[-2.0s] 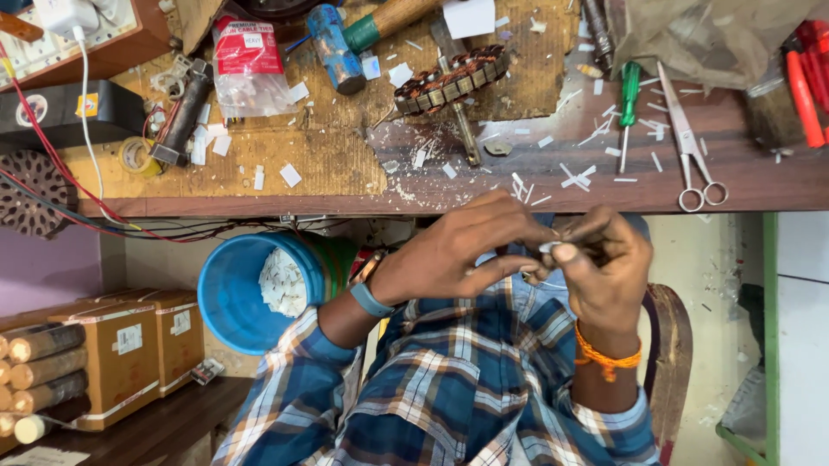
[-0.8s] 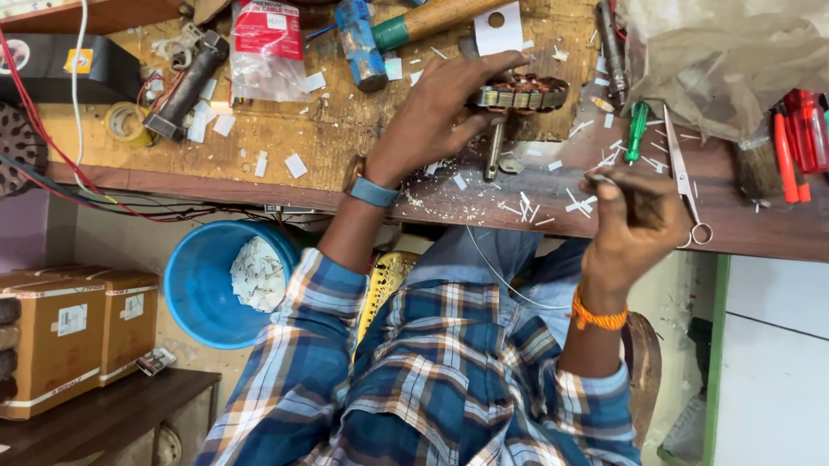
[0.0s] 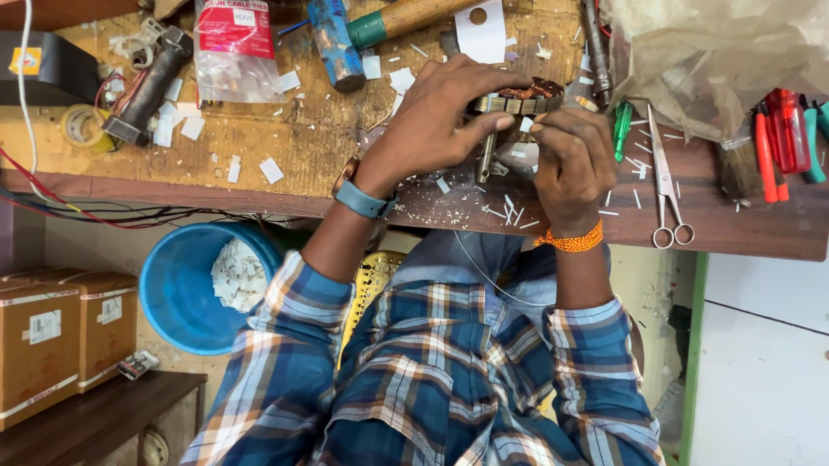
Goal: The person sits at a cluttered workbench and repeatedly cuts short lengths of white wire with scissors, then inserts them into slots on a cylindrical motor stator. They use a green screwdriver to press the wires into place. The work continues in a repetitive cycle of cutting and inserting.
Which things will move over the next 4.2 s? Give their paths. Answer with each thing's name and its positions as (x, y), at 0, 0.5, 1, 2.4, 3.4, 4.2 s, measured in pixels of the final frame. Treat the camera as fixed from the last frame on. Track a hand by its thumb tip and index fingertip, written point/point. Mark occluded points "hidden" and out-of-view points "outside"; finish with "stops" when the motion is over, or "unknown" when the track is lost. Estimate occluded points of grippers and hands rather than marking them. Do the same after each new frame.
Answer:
green-handled screwdriver: (620, 135) (620, 135) (620, 135) (620, 135) (615, 139) (628, 108)
small folded white insulation piece: (526, 124) (528, 116) (536, 111) (506, 123) hidden hidden
left hand: (511, 124)/(526, 76) (515, 122)/(524, 79) (524, 116)/(534, 69) (504, 129)/(482, 93) (514, 134)/(514, 68) (522, 145)/(523, 94)
right hand: (539, 124)/(541, 129) (539, 123)/(542, 124) (542, 128)/(537, 116) (515, 119)/(517, 83) (599, 158)/(636, 120) (607, 113)/(647, 93)

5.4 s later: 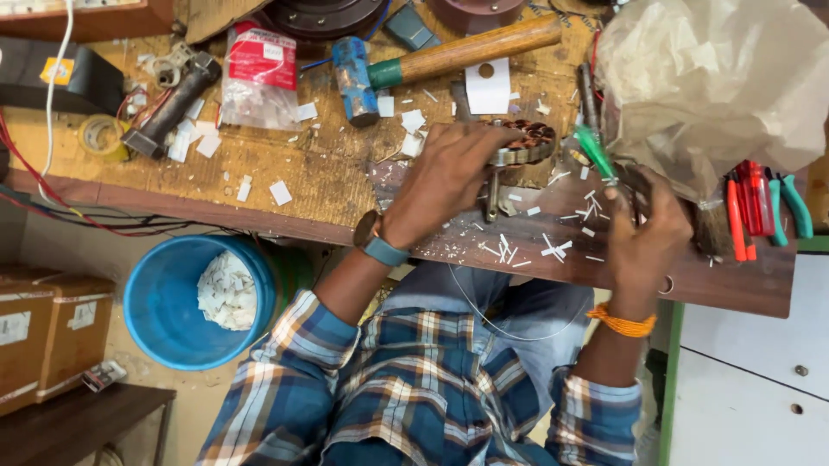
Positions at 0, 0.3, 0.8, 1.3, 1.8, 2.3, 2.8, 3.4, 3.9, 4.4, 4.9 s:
green-handled screwdriver: (600, 160) (577, 144) stops
steel scissors: (665, 278) (665, 278) (665, 278) (665, 278) (665, 278) (648, 245) (624, 301) (529, 312) (675, 328) (660, 318) (538, 312)
small white insulation paper piece: (413, 120) (413, 120) (413, 120) (413, 120) (412, 154) (411, 184) (486, 250) (518, 277) (514, 242) (531, 296) (521, 275)
left hand: (480, 158)/(515, 131) (484, 168)/(515, 134) (508, 177)/(525, 137) (397, 111)/(394, 96) (428, 103)/(429, 92) (406, 181)/(408, 167) (476, 246)/(485, 237) (516, 271)/(514, 269) (508, 242)/(508, 238) (527, 313)/(535, 282) (518, 270)/(515, 268)
right hand: (608, 194)/(631, 171) (525, 202)/(538, 175) (552, 199)/(535, 172) (549, 195)/(533, 159) (553, 198)/(554, 165) (646, 292)/(669, 279) (564, 336)/(579, 306) (498, 378)/(483, 333) (567, 353)/(562, 331) (538, 300)/(558, 291) (479, 361)/(478, 315)

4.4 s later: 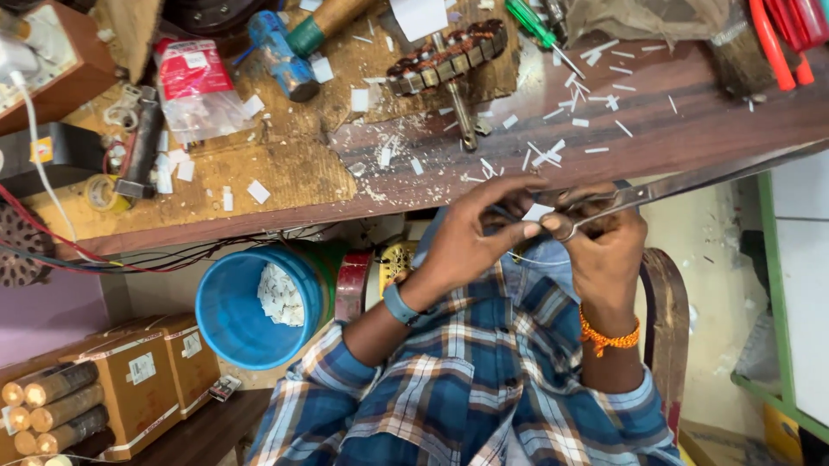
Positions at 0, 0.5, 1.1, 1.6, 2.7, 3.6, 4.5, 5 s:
steel scissors: (654, 192) (536, 228) (526, 235) (677, 211) (607, 206) (519, 236) (616, 97) (616, 97)
small white insulation paper piece: (538, 214) (518, 195) (511, 197) (511, 189) (529, 184) (502, 172) (469, 192) (501, 189)
left hand: (533, 233)/(535, 197) (509, 191)/(509, 190) (501, 193)/(501, 194) (505, 195)/(509, 185) (512, 189)/(519, 175) (487, 175)/(492, 172) (467, 192)/(467, 188) (495, 189)/(499, 183)
right hand: (544, 215)/(566, 199) (506, 295)/(498, 250) (523, 313)/(510, 274) (579, 259)/(572, 217) (526, 248)/(534, 217) (513, 300)/(505, 266) (588, 167)/(579, 122) (508, 190)/(516, 174)

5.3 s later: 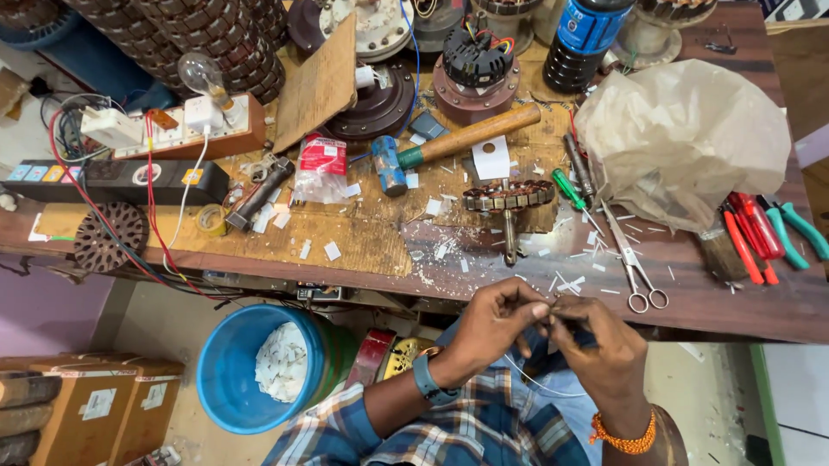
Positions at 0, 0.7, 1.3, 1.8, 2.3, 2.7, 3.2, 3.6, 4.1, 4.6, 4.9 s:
small white insulation paper piece: (549, 308) (530, 319) (542, 296) (548, 303) (540, 324) (550, 321) (570, 330) (568, 329) (560, 315) (552, 302) (541, 276)
left hand: (540, 309)/(544, 310) (525, 314)/(527, 312) (532, 307)/(535, 290) (537, 306)/(544, 294) (534, 323)/(533, 322) (544, 320)/(537, 324) (549, 337)/(554, 330) (552, 336)/(559, 326) (541, 311)/(546, 301) (549, 295)/(548, 284) (532, 273)/(537, 270)
right hand: (551, 319)/(568, 311) (537, 320)/(548, 316) (548, 294)/(554, 297) (546, 306)/(560, 301) (544, 334)/(554, 326) (561, 331)/(564, 315) (577, 328)/(576, 322) (574, 334)/(572, 325) (556, 301)/(555, 300) (648, 293)/(668, 283) (646, 325)/(665, 308)

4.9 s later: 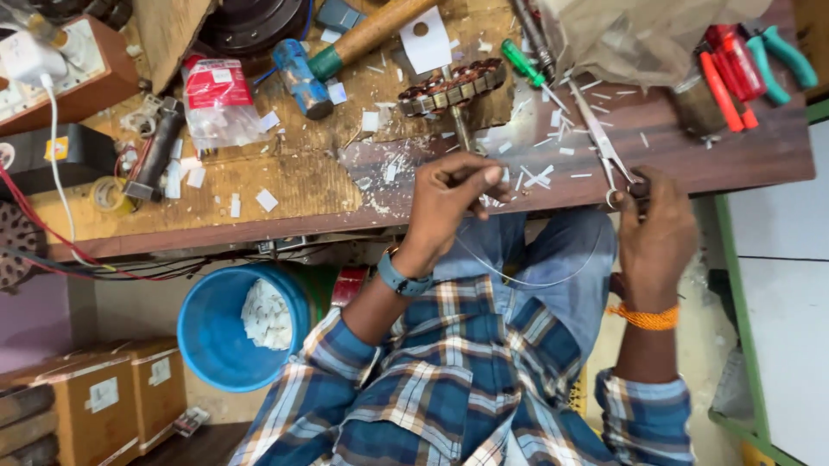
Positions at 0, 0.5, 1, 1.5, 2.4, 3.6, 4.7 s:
copper-wound motor stator with shaft: (451, 89) (451, 89) (451, 89) (451, 89) (451, 89) (451, 89) (480, 91)
steel scissors: (604, 145) (564, 226) (532, 225) (534, 224) (631, 134) stops
small white insulation paper piece: (505, 175) (525, 179) (528, 181) (531, 181) (488, 233) (541, 162) (497, 104)
left hand: (495, 174)/(500, 169) (514, 179)/(520, 176) (521, 179)/(524, 176) (521, 178)/(526, 176) (475, 228)/(477, 226) (478, 203)/(481, 159) (483, 112)/(491, 66)
right hand: (620, 199)/(638, 178) (538, 285)/(537, 247) (514, 295)/(509, 253) (515, 297)/(509, 254) (514, 244)/(511, 222) (538, 175)/(552, 168) (515, 100)/(509, 101)

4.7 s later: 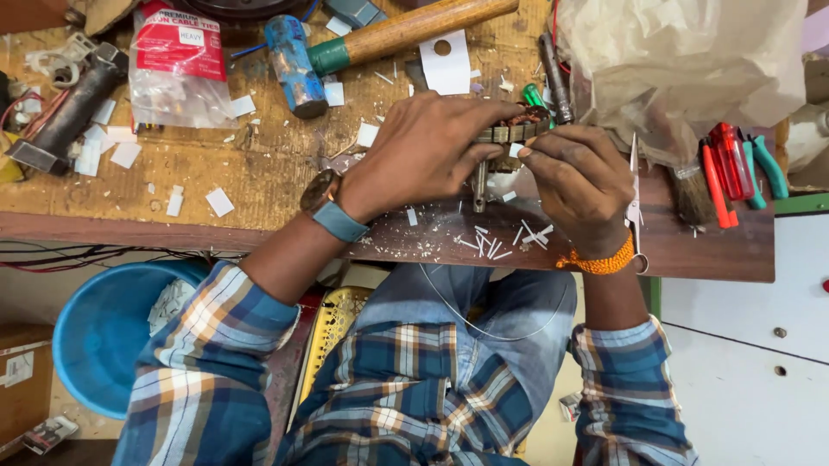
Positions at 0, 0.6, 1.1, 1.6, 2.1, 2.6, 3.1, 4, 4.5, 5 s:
copper-wound motor stator with shaft: (499, 132) (507, 129) (507, 128) (517, 122) (521, 127) (522, 124) (521, 119) (485, 131) stops
small white insulation paper piece: (516, 150) (522, 144) (522, 142) (532, 138) (535, 137) (537, 135) (532, 137) (489, 145) (491, 146) hidden
left hand: (496, 154)/(514, 107) (509, 154)/(524, 102) (511, 151)/(524, 104) (521, 147)/(530, 104) (523, 146)/(534, 103) (524, 146)/(536, 99) (516, 146)/(526, 103) (480, 166)/(478, 104) (485, 153)/(472, 112) (475, 160)/(478, 102)
right hand: (534, 150)/(531, 151) (528, 153)/(526, 145) (526, 150)/(529, 145) (539, 148)/(540, 144) (540, 148)/(543, 147) (535, 148)/(539, 140) (546, 144)/(542, 137) (501, 154)/(520, 112) (497, 149)/(518, 109) (500, 152)/(522, 104)

